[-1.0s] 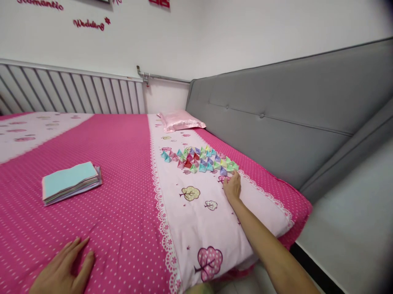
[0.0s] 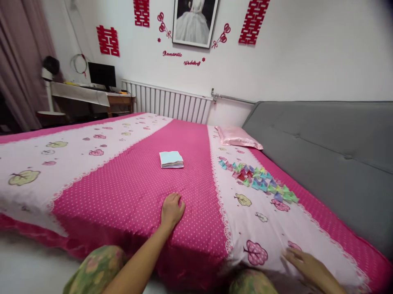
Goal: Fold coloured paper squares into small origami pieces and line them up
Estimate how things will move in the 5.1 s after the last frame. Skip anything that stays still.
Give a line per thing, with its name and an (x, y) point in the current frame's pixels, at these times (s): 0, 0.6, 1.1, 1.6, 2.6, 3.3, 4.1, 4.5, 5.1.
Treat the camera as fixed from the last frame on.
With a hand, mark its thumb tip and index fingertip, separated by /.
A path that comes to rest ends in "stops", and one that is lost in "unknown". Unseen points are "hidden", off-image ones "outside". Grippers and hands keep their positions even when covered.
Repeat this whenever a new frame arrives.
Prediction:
light blue paper square: (171, 157) (171, 157) (170, 157) (170, 158) (203, 172) (207, 173) (203, 176) (207, 171) (207, 172)
left hand: (182, 201)/(181, 196) (182, 158)/(178, 156) (183, 160)/(180, 156) (180, 161)/(177, 158) (216, 177)/(213, 172) (201, 175)/(202, 168) (197, 169)/(192, 165) (204, 167)/(203, 160) (202, 175)/(202, 168)

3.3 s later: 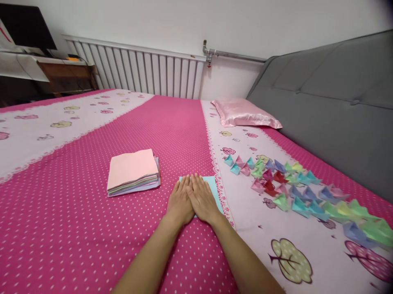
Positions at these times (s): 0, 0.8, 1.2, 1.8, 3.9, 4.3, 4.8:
light blue paper square: (205, 193) (198, 196) (205, 196) (205, 191) (191, 196) stops
left hand: (195, 198)/(196, 181) (186, 188)/(177, 177) (199, 187)/(195, 171) (197, 198)/(196, 181) (203, 185)/(203, 221) (215, 186)/(229, 179) (240, 205)/(234, 177)
right hand: (188, 188)/(192, 176) (207, 181)/(218, 174) (211, 170)/(216, 159) (188, 188)/(192, 177) unknown

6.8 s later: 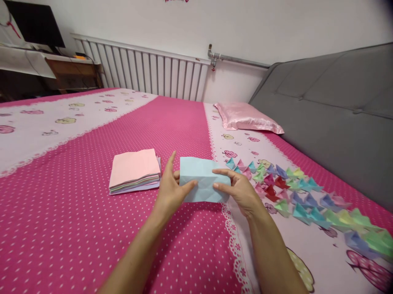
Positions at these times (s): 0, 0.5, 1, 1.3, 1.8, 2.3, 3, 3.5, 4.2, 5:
light blue paper square: (203, 180) (205, 176) (204, 185) (204, 187) (205, 182) (207, 186) (182, 177) (187, 188) (198, 171) (202, 171)
left hand: (199, 181)/(179, 155) (192, 179)/(195, 174) (196, 181)/(198, 181) (197, 182)/(200, 181) (189, 173)/(193, 174) (188, 171)/(184, 176) (181, 169)/(192, 172) (189, 174)/(197, 172) (193, 175)/(204, 171) (203, 176)/(208, 175)
right hand: (214, 185)/(213, 171) (215, 179)/(214, 173) (210, 180)/(210, 178) (208, 182)/(207, 181) (225, 172)/(222, 174) (226, 172)/(226, 176) (186, 200)/(182, 202) (199, 189)/(191, 184) (201, 180)/(199, 173) (202, 178)/(200, 180)

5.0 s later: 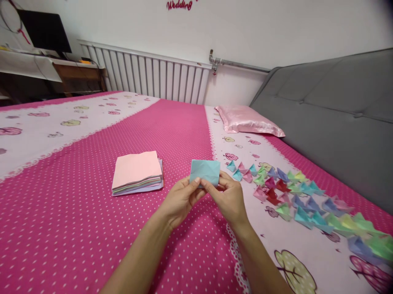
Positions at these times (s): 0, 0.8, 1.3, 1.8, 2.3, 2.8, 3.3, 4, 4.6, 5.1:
light blue paper square: (204, 173) (198, 169) (200, 169) (204, 169) (206, 167) (221, 187) (217, 192) (219, 199) (218, 196) (219, 188)
left hand: (204, 178)/(209, 177) (199, 173)/(204, 172) (201, 174)/(207, 174) (210, 183)/(209, 183) (204, 179)/(210, 185) (213, 195)/(216, 207) (216, 196)/(213, 207) (215, 196)/(206, 209) (211, 195)/(206, 203) (222, 203)/(219, 206)
right hand: (204, 181)/(201, 182) (203, 181)/(204, 178) (207, 179)/(206, 190) (212, 176)/(211, 189) (215, 175)/(214, 187) (218, 177)/(219, 180) (214, 181)/(214, 179) (214, 184)/(213, 184) (220, 176)/(217, 185) (224, 170)/(219, 175)

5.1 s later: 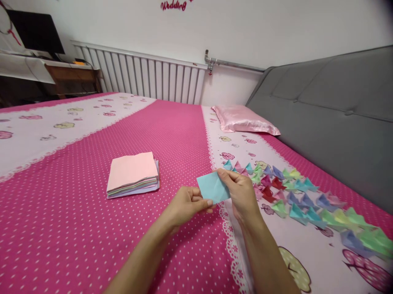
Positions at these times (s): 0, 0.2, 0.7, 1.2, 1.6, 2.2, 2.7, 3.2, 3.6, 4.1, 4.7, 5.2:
light blue paper square: (214, 188) (213, 188) (207, 182) (205, 185) (202, 184) (209, 192) (215, 173) (204, 180) (192, 182) (190, 174) (192, 172) (190, 167)
left hand: (217, 203)/(215, 206) (214, 203)/(213, 204) (204, 186)/(209, 188) (198, 185)/(205, 183) (189, 169)/(205, 177) (204, 192)/(211, 185) (195, 181)/(191, 180) (187, 167)/(207, 174) (185, 171)/(195, 165) (184, 171)/(193, 162) (203, 179)/(204, 170) (198, 176)/(205, 175)
right hand: (218, 170)/(214, 175) (219, 170)/(215, 177) (225, 165)/(211, 174) (215, 173)/(207, 176) (207, 182)/(203, 180) (221, 174)/(219, 172) (228, 169)/(229, 165) (212, 182)/(211, 180) (206, 193)/(200, 186) (204, 188)/(202, 184) (207, 177)/(217, 181) (209, 176)/(214, 169)

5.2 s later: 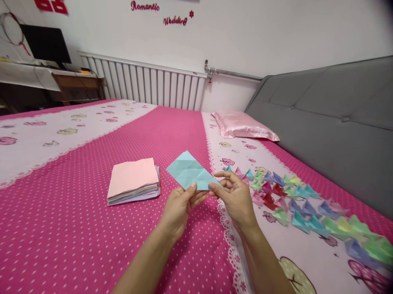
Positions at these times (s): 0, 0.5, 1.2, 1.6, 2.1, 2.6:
light blue paper square: (192, 173) (192, 172) (209, 184) (208, 182) (213, 188) (205, 199)
left hand: (199, 182)/(206, 182) (197, 181)/(198, 185) (207, 191)/(204, 199) (201, 184)/(202, 194) (189, 176)/(209, 200) (196, 187)/(203, 192)
right hand: (210, 182)/(215, 176) (213, 183)/(213, 177) (212, 189)/(215, 192) (215, 185)/(216, 194) (214, 185)/(209, 183) (212, 196)/(206, 186)

